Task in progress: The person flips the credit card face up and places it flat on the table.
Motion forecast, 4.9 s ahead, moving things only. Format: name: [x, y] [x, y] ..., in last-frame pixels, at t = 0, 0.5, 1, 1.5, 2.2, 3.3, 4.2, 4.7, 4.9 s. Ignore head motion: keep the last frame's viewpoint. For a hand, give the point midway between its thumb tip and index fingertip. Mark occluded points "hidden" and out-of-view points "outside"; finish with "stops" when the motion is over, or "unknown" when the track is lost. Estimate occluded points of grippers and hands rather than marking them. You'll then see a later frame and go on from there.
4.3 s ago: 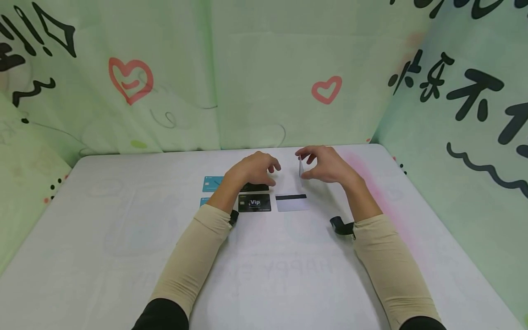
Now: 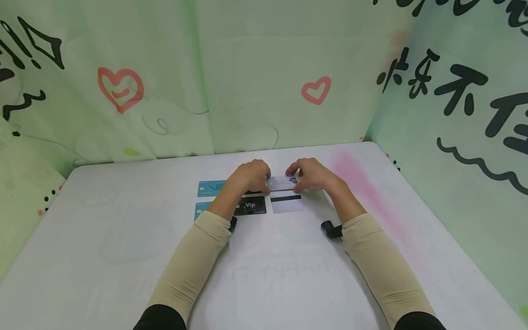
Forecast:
left hand: [276, 185] [276, 184] [283, 186] [283, 195] [284, 203] stops
right hand: [297, 182] [297, 182] [298, 181] [300, 191] [302, 200] stops

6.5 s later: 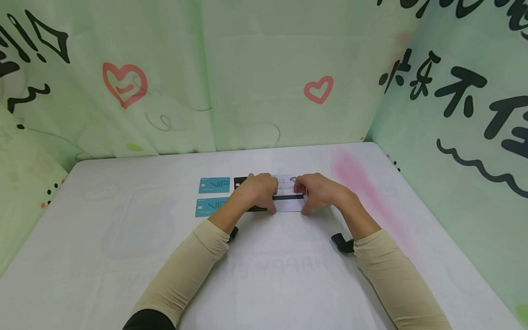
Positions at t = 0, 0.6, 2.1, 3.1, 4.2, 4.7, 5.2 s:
white VIP card with magnetic stripe: [288, 204] [289, 199] [302, 191] [300, 191] [295, 190] [290, 192] [290, 196]
left hand: [281, 203] [283, 197] [280, 192] [279, 192] [280, 190] [287, 190] [288, 195]
right hand: [306, 201] [308, 197] [314, 182] [305, 186] [304, 195] [302, 199] [301, 199]

